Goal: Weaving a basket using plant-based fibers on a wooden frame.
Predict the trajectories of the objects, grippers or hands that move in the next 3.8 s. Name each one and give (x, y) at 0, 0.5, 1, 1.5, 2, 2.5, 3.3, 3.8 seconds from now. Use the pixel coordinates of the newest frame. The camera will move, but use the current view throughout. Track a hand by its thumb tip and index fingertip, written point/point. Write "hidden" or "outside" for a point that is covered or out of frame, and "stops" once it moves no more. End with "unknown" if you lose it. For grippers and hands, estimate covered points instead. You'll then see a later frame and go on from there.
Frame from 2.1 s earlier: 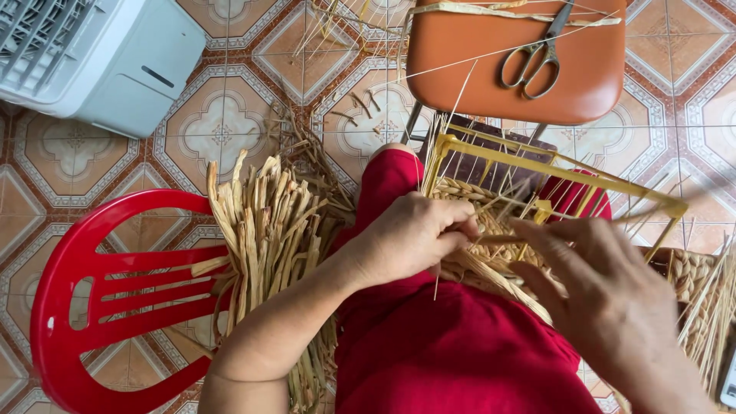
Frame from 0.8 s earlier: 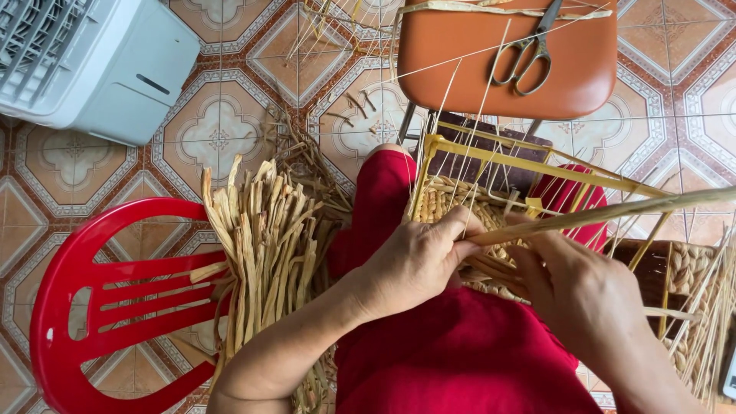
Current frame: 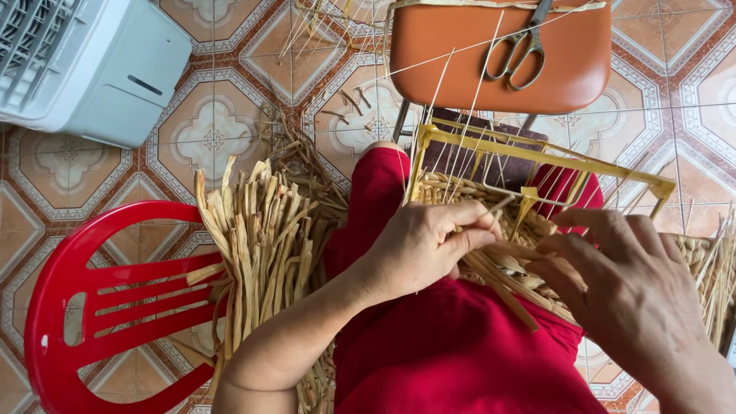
long dried fiber weaving strand: (535, 255) (531, 255) (531, 260) (476, 175) (464, 200) (488, 195) (526, 211) (562, 245)
left hand: (491, 241)/(493, 238) (460, 220)/(451, 201) (498, 255)/(495, 239) (498, 253)/(484, 248) (500, 242)/(501, 242) (491, 280)/(510, 225) (479, 257)/(509, 229) (490, 267)/(508, 235)
right hand: (540, 270)/(554, 241) (549, 304)/(565, 272) (541, 275)/(539, 248) (529, 273)/(521, 240) (528, 251)/(532, 226) (545, 236)/(546, 227) (562, 244)/(552, 227) (552, 277)/(557, 255)

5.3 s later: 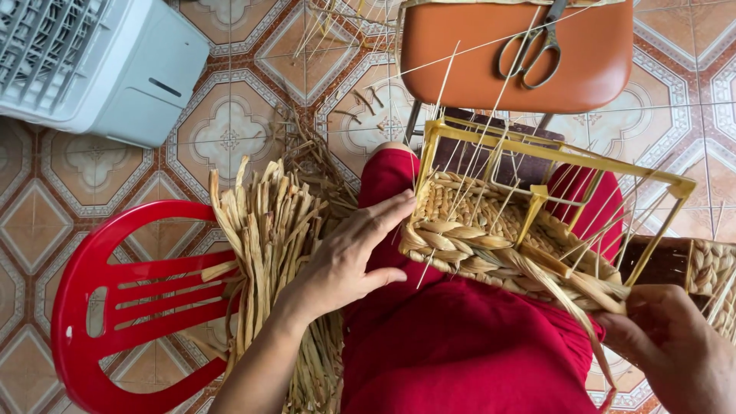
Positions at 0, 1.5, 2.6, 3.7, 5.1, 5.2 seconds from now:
partly woven basket on yellow frame: (529, 219) (540, 273) (513, 242) (504, 316) (523, 279) (523, 281)
long dried fiber weaving strand: (569, 305) (569, 305) (569, 305) (569, 305) (670, 319) (667, 332)
left hand: (408, 281)/(411, 203) (436, 346)/(421, 321) (391, 315)/(390, 305) (394, 330)/(399, 321) (543, 325)/(540, 322) (539, 329)/(542, 324)
right hand: (611, 323)/(629, 304) (645, 340)/(656, 326) (654, 305)/(673, 293) unknown

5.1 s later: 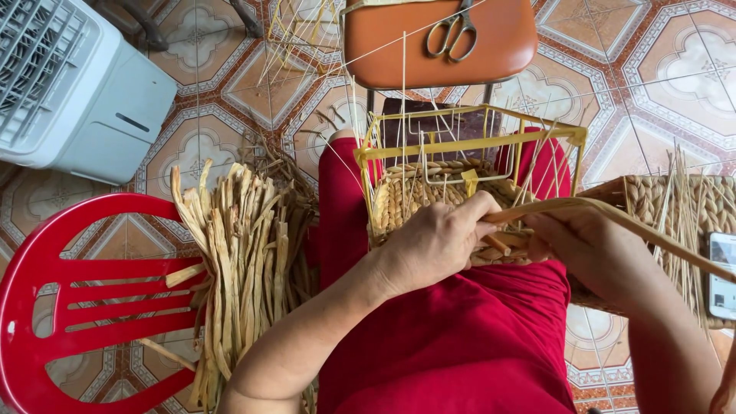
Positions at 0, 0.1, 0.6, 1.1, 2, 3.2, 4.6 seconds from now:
long dried fiber weaving strand: (609, 213) (609, 223) (612, 197) (538, 236) (524, 234) (560, 279) (632, 214)
left hand: (489, 223)/(486, 221) (484, 225)/(486, 219) (494, 220)/(488, 214) (494, 224)/(504, 217) (510, 243)/(502, 241) (502, 215)/(507, 214) (531, 219)/(526, 224)
right hand: (542, 216)/(528, 215) (522, 215)/(515, 206) (506, 249)/(504, 238) (560, 250)/(568, 235) (549, 236)/(556, 222) (575, 242)/(583, 234) (595, 239)/(573, 225)

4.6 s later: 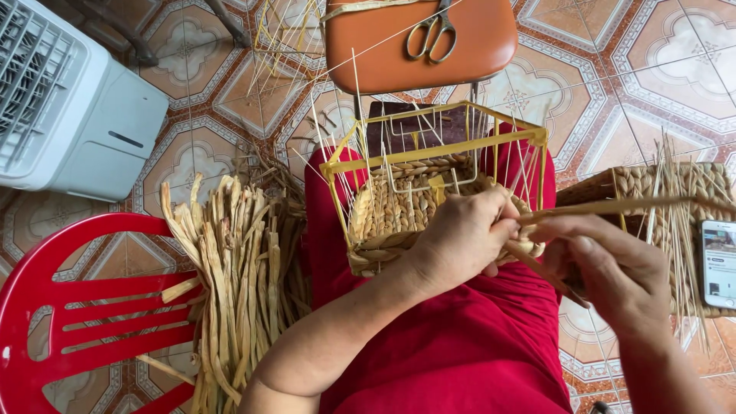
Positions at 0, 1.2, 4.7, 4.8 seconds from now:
long dried fiber weaving strand: (621, 207) (569, 229) (628, 344) (628, 336)
left hand: (516, 219)/(512, 224) (539, 244)/(524, 234) (531, 236)/(510, 246) (524, 239)/(507, 246)
right hand: (581, 237)/(559, 223) (566, 214)/(560, 197) (669, 278)/(664, 253) (634, 267)/(632, 244)

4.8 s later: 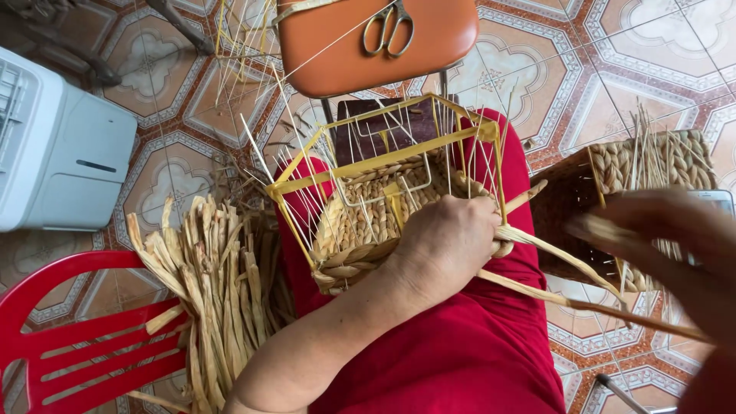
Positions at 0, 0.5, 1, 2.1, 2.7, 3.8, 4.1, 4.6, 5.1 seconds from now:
partly woven basket on yellow frame: (397, 195) (393, 195) (394, 193) (395, 195) (345, 164) (413, 160) (401, 151) (394, 155) (391, 159)
long dried fiber weaving strand: (598, 308) (651, 254) (644, 223) (548, 191) (431, 65) (420, 257) (407, 247) (397, 250) (379, 270)
left hand: (491, 221)/(475, 230) (497, 251)/(470, 226) (497, 241)/(476, 217) (519, 219)/(499, 233) (358, 153)/(352, 174) (302, 203)/(295, 194) (307, 202)/(300, 181) (296, 199)/(294, 187) (307, 193)/(309, 188)
right hand: (599, 238)/(596, 215) (517, 211)/(513, 200) (515, 215)/(505, 204) (589, 169)/(596, 162) (514, 214)/(511, 193) (516, 168)/(509, 150) (474, 166)/(476, 151) (336, 179)/(324, 171) (307, 202)/(305, 197)

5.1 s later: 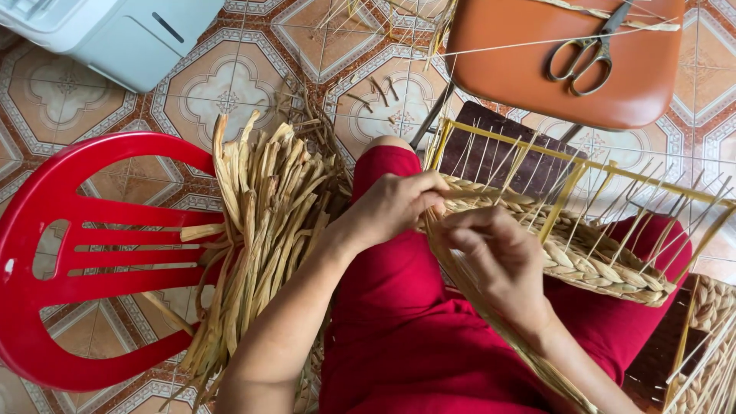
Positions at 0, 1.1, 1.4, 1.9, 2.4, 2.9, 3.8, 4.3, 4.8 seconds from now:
long dried fiber weaving strand: (506, 328) (595, 239) (577, 234) (585, 225) (509, 245) (552, 277) (518, 308) (526, 307) (514, 263)
left hand: (441, 198)/(444, 193) (453, 229)/(460, 218) (448, 207)/(440, 197) (457, 199)/(461, 196) (466, 217)/(474, 215) (462, 208)/(457, 196) (475, 211)/(475, 208) (482, 206)/(479, 211) (481, 223)/(486, 197)
right hand: (473, 225)/(468, 216) (520, 232)/(517, 219) (489, 214)/(480, 208) (473, 254)/(464, 250) (511, 259)/(528, 246) (482, 306)/(463, 284) (517, 242)/(509, 233) (545, 261)/(556, 252) (534, 297)/(535, 277)

